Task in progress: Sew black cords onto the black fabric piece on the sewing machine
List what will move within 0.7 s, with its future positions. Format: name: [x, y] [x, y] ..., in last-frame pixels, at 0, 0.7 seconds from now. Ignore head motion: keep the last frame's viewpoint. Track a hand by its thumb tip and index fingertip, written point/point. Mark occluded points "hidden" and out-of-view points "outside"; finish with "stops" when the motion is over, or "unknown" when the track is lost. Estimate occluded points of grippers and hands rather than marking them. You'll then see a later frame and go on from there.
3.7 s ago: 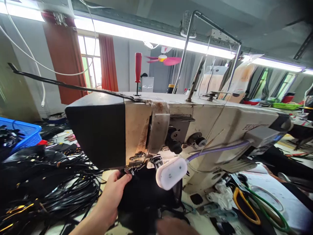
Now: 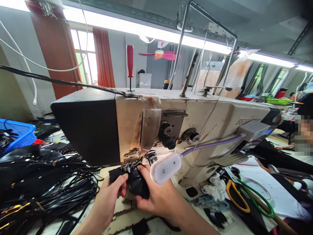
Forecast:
right hand: [138, 192]/[137, 169] [146, 191]/[135, 174]

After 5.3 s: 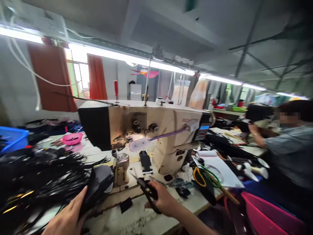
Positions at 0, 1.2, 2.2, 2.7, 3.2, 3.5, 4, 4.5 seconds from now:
black fabric piece with glossy panel: hidden [80, 186] [88, 197] [88, 203] [98, 200] [68, 213] outside outside
large black-handled scissors: [146, 189] [132, 201] [109, 203] stops
right hand: [148, 204]/[144, 190] [128, 208]/[133, 210] [94, 202]/[102, 182] [96, 209]/[102, 185] outside [104, 200]/[107, 204] [121, 204]/[122, 205] [131, 192]/[128, 194]

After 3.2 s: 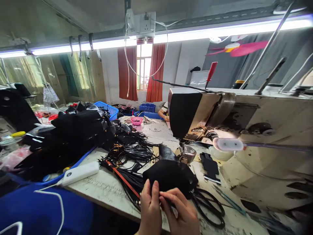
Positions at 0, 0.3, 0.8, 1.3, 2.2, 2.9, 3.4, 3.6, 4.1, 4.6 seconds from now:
black fabric piece with glossy panel: [169, 175] [153, 171] [93, 107] [105, 118] [105, 118] hidden hidden hidden hidden hidden
large black-handled scissors: [204, 202] [204, 202] [204, 202] [204, 202] [204, 202] [204, 202] [204, 202] [238, 192] [238, 205] [297, 229]
small black fabric patch: [184, 194] [184, 194] [184, 194] [184, 194] [189, 184] [186, 184] [187, 188] [180, 190] [205, 194] [238, 198]
left hand: [157, 180]/[155, 179] [140, 179]/[141, 189] [91, 112]/[89, 114] [129, 133]/[133, 139] [167, 153]/[167, 150] [177, 163]/[172, 167] [191, 187]/[184, 188] [185, 186]/[179, 185] [206, 213]/[209, 217] [218, 219]/[217, 220]
right hand: [164, 198]/[160, 194] [182, 180]/[184, 185] [187, 192]/[186, 193] [193, 188]/[187, 187] stops

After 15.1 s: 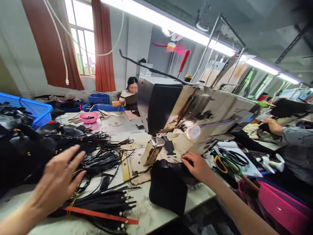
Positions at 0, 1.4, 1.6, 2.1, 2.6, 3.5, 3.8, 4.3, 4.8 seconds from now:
black cord bundle with red strip: [95, 209] [67, 234] outside outside outside outside outside outside outside
black cord bundle with gold tips: hidden [97, 219] [93, 218] [90, 197] [92, 193] [74, 190] [79, 192] [38, 214] [63, 207]
black fabric piece: [169, 184] [164, 179] stops
left hand: [83, 169]/[85, 155] [52, 221]/[54, 206] [49, 221]/[51, 206] [47, 213]/[52, 205] [42, 205]/[37, 217] [12, 202]/[4, 210] outside unknown
right hand: [182, 158]/[181, 161] [65, 224]/[65, 216] [62, 221]/[59, 216] [46, 217]/[57, 213] [52, 211]/[63, 211] [64, 201]/[68, 199] [77, 199]/[87, 198] [33, 223]/[36, 214] [101, 184]/[100, 183]

